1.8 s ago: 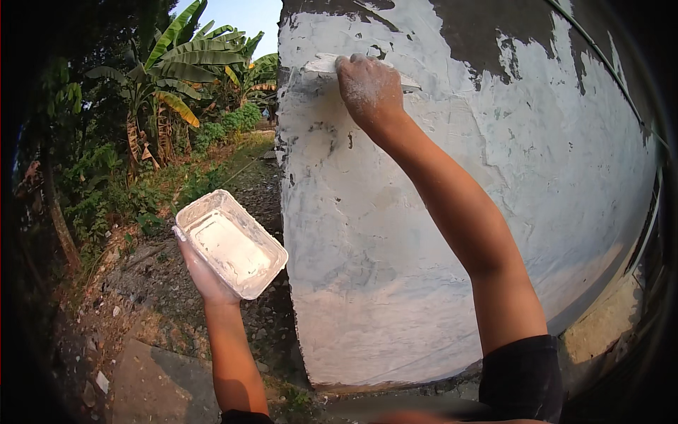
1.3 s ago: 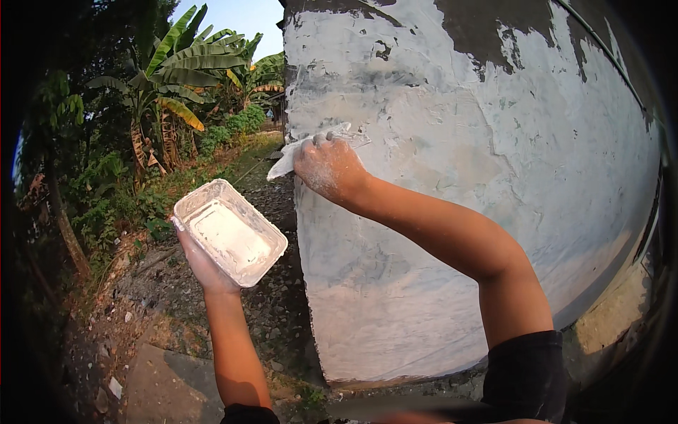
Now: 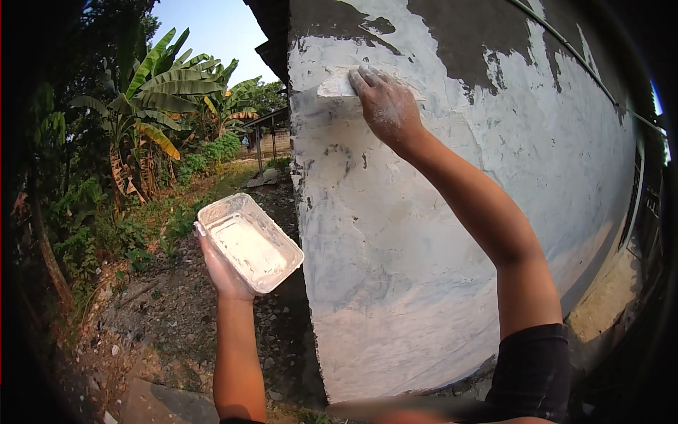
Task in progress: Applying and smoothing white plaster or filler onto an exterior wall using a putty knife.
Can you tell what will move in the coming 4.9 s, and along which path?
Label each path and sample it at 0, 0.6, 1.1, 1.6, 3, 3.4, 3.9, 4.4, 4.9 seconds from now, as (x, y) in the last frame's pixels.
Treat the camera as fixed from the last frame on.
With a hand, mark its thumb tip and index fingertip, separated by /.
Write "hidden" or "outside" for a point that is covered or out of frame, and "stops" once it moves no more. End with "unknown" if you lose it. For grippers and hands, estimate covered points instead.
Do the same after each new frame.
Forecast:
clear plastic plaster tub: (249, 243) (279, 222) (279, 217) (276, 222) (262, 239) (274, 212) (277, 201) (291, 199) (318, 188)
wide plaster-coated putty scraper: (355, 84) (393, 53) (356, 130) (375, 152) (397, 63) (350, 204) (385, 75) (429, 80) (398, 147)
left hand: (200, 228)/(228, 208) (221, 203)/(257, 180) (224, 195)/(262, 172) (225, 202)/(261, 180) (211, 223)/(241, 202) (216, 196)/(250, 173) (222, 179)/(258, 157) (230, 177)/(270, 153) (270, 163)/(303, 143)
right hand: (364, 97)/(361, 82) (395, 66)/(382, 61) (371, 144)/(363, 130) (389, 159)/(381, 145) (401, 77)/(399, 71) (365, 205)/(353, 191) (385, 89)/(383, 71) (431, 98)/(422, 88) (420, 158)/(410, 149)

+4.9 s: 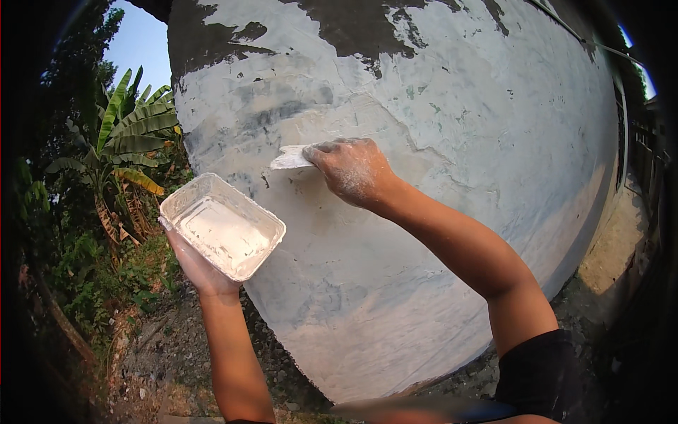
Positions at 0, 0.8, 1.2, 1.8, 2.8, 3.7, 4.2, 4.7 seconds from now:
clear plastic plaster tub: (222, 227) (319, 281) (332, 308) (347, 292) (314, 244) (329, 235) (331, 239) (353, 228)
wide plaster-coated putty scraper: (304, 156) (403, 225) (413, 291) (381, 326) (404, 179) (442, 127) (455, 94) (466, 117)
left hand: (171, 217)/(198, 188) (265, 275)/(288, 250) (289, 315)/(292, 285) (316, 300)/(309, 265) (262, 247)/(283, 219) (272, 235)/(293, 209) (274, 236)/(299, 207) (298, 222)/(322, 196)
right hand: (333, 161)/(320, 154) (414, 235)/(411, 227) (424, 291)/(422, 277) (393, 318)/(391, 303) (412, 183)/(400, 163) (438, 145)/(435, 120) (455, 107)/(449, 91) (465, 135)/(459, 119)

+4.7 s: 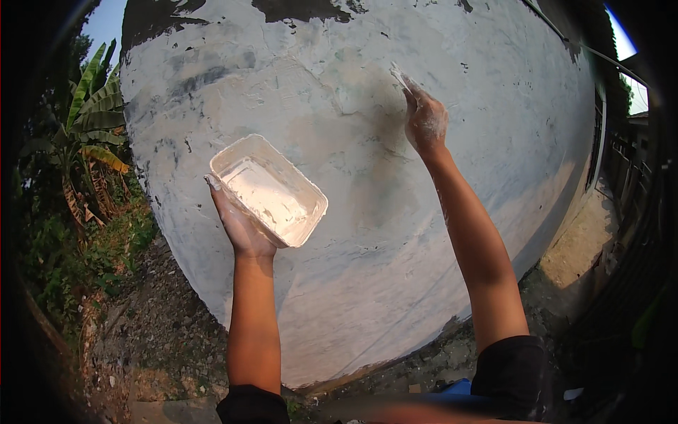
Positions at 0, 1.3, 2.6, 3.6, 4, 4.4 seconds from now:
clear plastic plaster tub: (268, 191) (228, 212) (310, 339) (392, 422) outside outside
wide plaster-coated putty scraper: (405, 83) (352, 63) (335, 301) (416, 404) outside outside
blue plastic stool: (458, 390) (458, 390) (458, 390) (458, 390) (458, 390) (481, 392)
left hand: (212, 183)/(240, 158) (176, 209)/(202, 181) (272, 323)/(298, 306) (365, 403)/(391, 391) outside outside
right hand: (403, 100)/(397, 84) (345, 78)/(343, 56) (337, 287)/(333, 291) (408, 401)/(412, 376) (452, 410)/(454, 405) (466, 407)/(482, 396)

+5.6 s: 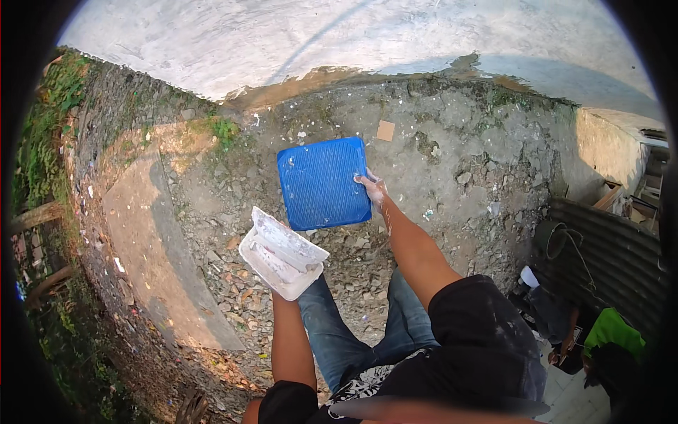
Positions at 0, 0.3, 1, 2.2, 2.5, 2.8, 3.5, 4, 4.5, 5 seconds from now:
clear plastic plaster tub: (280, 261) (291, 250) (234, 237) hidden hidden hidden hidden hidden hidden hidden
wide plaster-coated putty scraper: (288, 242) (299, 229) (242, 212) hidden hidden hidden hidden hidden hidden hidden
left hand: (261, 255)/(280, 235) (265, 245)/(283, 223) (205, 228)/(230, 198) unknown
right hand: (356, 177)/(360, 168) (360, 181)/(368, 168) (293, 176)/(302, 154) unknown

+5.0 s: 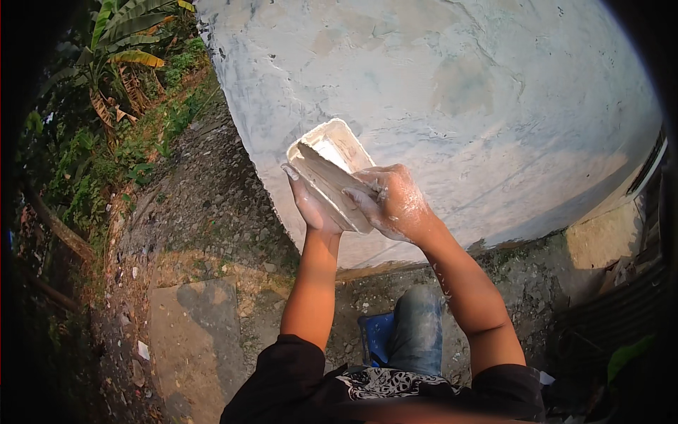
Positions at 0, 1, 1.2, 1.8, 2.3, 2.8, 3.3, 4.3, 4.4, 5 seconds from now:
clear plastic plaster tub: (331, 170) outside outside outside outside outside outside outside outside outside
wide plaster-coated putty scraper: (337, 185) hidden hidden outside hidden hidden outside outside outside outside
left hand: (285, 169)/(315, 144) outside outside outside outside outside outside outside outside outside

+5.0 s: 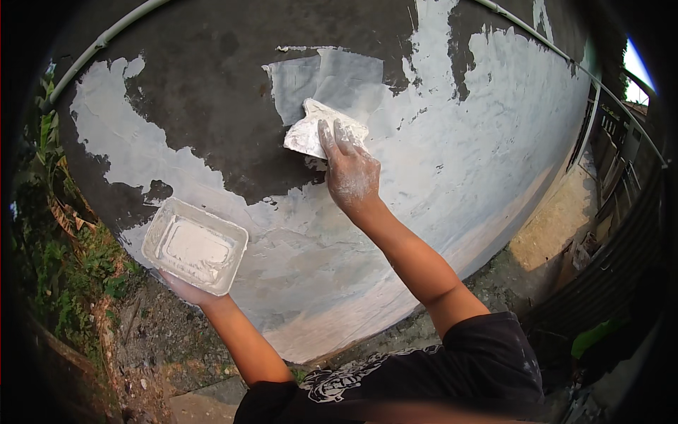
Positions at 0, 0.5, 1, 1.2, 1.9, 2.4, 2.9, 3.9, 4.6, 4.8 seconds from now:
clear plastic plaster tub: (195, 246) (199, 255) (204, 263) (211, 257) (206, 254) (208, 258) (223, 245) (205, 267) (216, 266) (246, 257)
wide plaster-coated putty scraper: (323, 130) (306, 162) (324, 169) (309, 151) (308, 235) (345, 152) (363, 196) (305, 246) (327, 250) (345, 222)
left hand: (160, 258)/(168, 225) (163, 268)/(171, 235) (169, 275)/(176, 243) (175, 269)/(184, 237) (169, 264)/(179, 232) (173, 272)/(180, 239) (182, 255)/(194, 220) (170, 281)/(177, 250) (176, 278)/(187, 246) (197, 262)/(213, 232)
right hand: (336, 159)/(324, 123) (315, 181)/(295, 151) (338, 190)/(318, 162) (317, 176)/(305, 144) (313, 252)/(294, 234) (349, 173)/(338, 143) (365, 217)/(352, 191) (308, 260)/(292, 239) (335, 263)/(318, 246) (353, 231)/(351, 216)

